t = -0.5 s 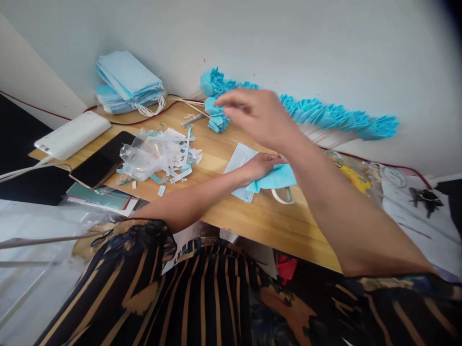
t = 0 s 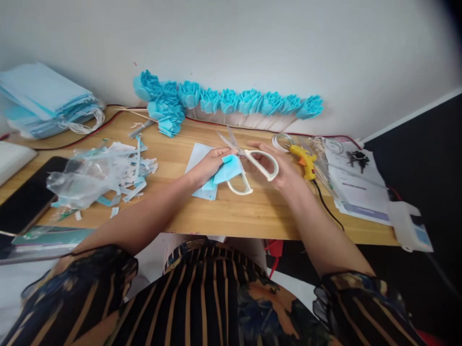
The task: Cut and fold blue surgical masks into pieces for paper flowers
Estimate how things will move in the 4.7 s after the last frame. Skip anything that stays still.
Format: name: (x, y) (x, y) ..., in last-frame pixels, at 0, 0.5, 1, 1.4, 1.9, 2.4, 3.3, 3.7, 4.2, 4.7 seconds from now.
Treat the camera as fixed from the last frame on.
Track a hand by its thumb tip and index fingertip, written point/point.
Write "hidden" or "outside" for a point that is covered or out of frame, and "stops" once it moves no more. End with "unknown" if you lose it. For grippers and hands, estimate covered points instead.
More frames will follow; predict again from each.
white-handled scissors: (244, 161) (260, 148) (252, 139) (262, 139) (256, 158) (262, 169) stops
folded bright blue mask piece: (227, 170) (227, 163) (232, 165) (234, 168) (233, 163) (241, 162) (243, 151) (245, 149) (252, 154) (251, 156)
left hand: (240, 149)/(240, 159) (231, 138)/(233, 147) (233, 140)/(234, 139) (242, 154)/(237, 159) (237, 149)/(231, 155) (242, 157)/(234, 164) (231, 143)/(226, 150) (233, 143)/(228, 148) (242, 153)/(235, 157) (244, 153)/(237, 158)
right hand: (256, 145)/(245, 150) (255, 154)/(241, 147) (235, 150)/(236, 135) (242, 151)/(244, 135) (257, 159)/(257, 148) (254, 143)/(251, 151) (264, 138)/(260, 143) (265, 137)/(261, 142) (269, 134)/(261, 144) (264, 137)/(257, 144)

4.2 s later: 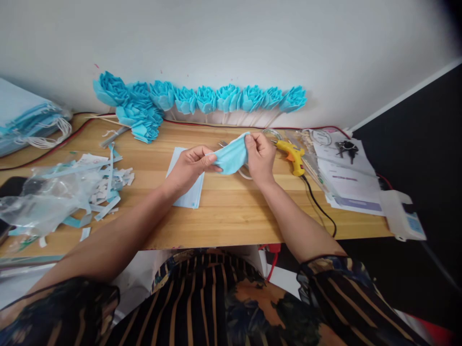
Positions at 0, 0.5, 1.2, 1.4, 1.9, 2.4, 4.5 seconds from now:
folded bright blue mask piece: (232, 156) (231, 158) (228, 152) (228, 154) (227, 154) (232, 160) (220, 174)
right hand: (248, 133)/(243, 144) (244, 136)/(238, 144) (247, 135)/(241, 143) (246, 135)/(240, 146) (246, 135)/(241, 149) (252, 132)/(248, 149) (225, 150)/(230, 163)

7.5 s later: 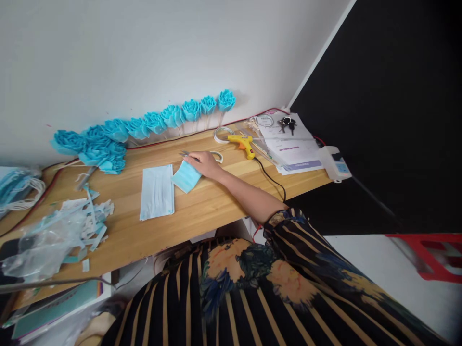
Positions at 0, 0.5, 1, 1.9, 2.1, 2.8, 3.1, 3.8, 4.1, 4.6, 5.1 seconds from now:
folded bright blue mask piece: (186, 176) (186, 176) (189, 165) (175, 144) (175, 145) (169, 155) (167, 156) (185, 169) (185, 170) (167, 155) (171, 153)
right hand: (183, 158)/(193, 166) (184, 155)/(192, 164) (188, 147)/(199, 157) (183, 148)/(181, 147) (180, 162)/(187, 167) (177, 171)/(185, 173) (181, 168)/(179, 169) (185, 151)/(187, 157) (186, 152)/(186, 156) (175, 168)/(178, 165) (177, 169)/(181, 169)

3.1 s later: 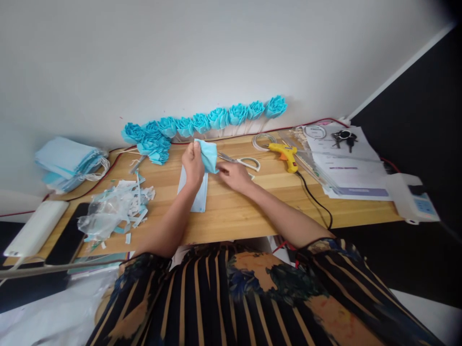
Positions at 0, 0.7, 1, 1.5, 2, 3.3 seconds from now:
folded bright blue mask piece: (208, 157) (223, 172) (223, 173) (208, 155) (212, 154) (224, 177)
left hand: (198, 140)/(198, 156) (227, 154)/(222, 158) (230, 159)/(223, 161) (207, 142)/(207, 149) (204, 143)/(206, 146) (231, 161)/(223, 168)
right hand: (218, 170)/(215, 170) (226, 155)/(226, 160) (228, 155)/(226, 160) (214, 170)/(216, 167) (214, 170)/(217, 170) (225, 157)/(227, 160)

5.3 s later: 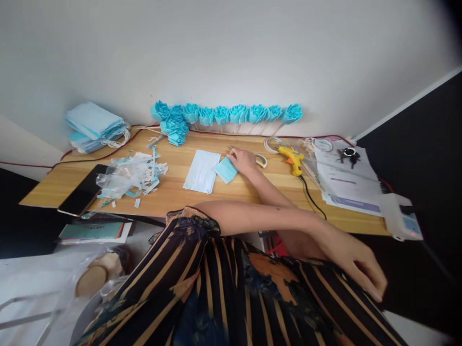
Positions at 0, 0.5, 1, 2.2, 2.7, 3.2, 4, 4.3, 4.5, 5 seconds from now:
folded bright blue mask piece: (226, 170) (227, 171) hidden (227, 141) (223, 145) (229, 159) (230, 162) (233, 156) (231, 150) (224, 137)
left hand: (430, 288)/(353, 263) (357, 309)/(349, 287) (279, 131)/(276, 140) (221, 126)/(221, 135) (222, 129)/(219, 143) (233, 145)/(231, 152) (236, 145)/(228, 155) (237, 144)/(234, 152) (232, 138)/(231, 144) (217, 127)/(221, 131)

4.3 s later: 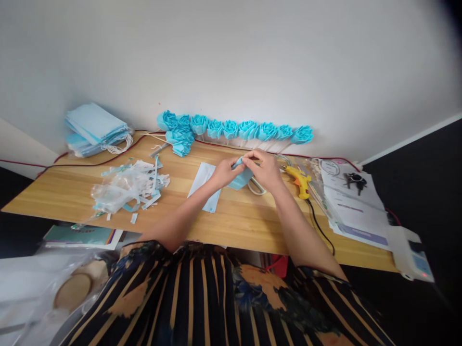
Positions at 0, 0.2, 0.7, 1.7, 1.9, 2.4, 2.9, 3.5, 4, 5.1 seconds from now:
folded bright blue mask piece: (241, 176) (239, 169) (233, 154) (239, 174) (239, 173) (231, 158) (231, 158) (233, 157) (230, 159) (240, 178)
left hand: (246, 163)/(242, 170) (242, 157)/(239, 162) (228, 144)/(230, 147) (239, 159)/(237, 167) (245, 163)/(243, 166) (231, 149)/(229, 151) (231, 148)/(231, 152) (233, 148)/(232, 151) (231, 147)/(230, 150) (249, 172)/(242, 174)
right hand: (244, 159)/(242, 162) (244, 157)/(244, 149) (234, 169)/(236, 170) (246, 161)/(244, 165) (247, 160)/(246, 164) (230, 174)/(235, 154) (234, 172)/(234, 158) (231, 173)/(232, 168) (236, 170)/(235, 155) (247, 161)/(245, 165)

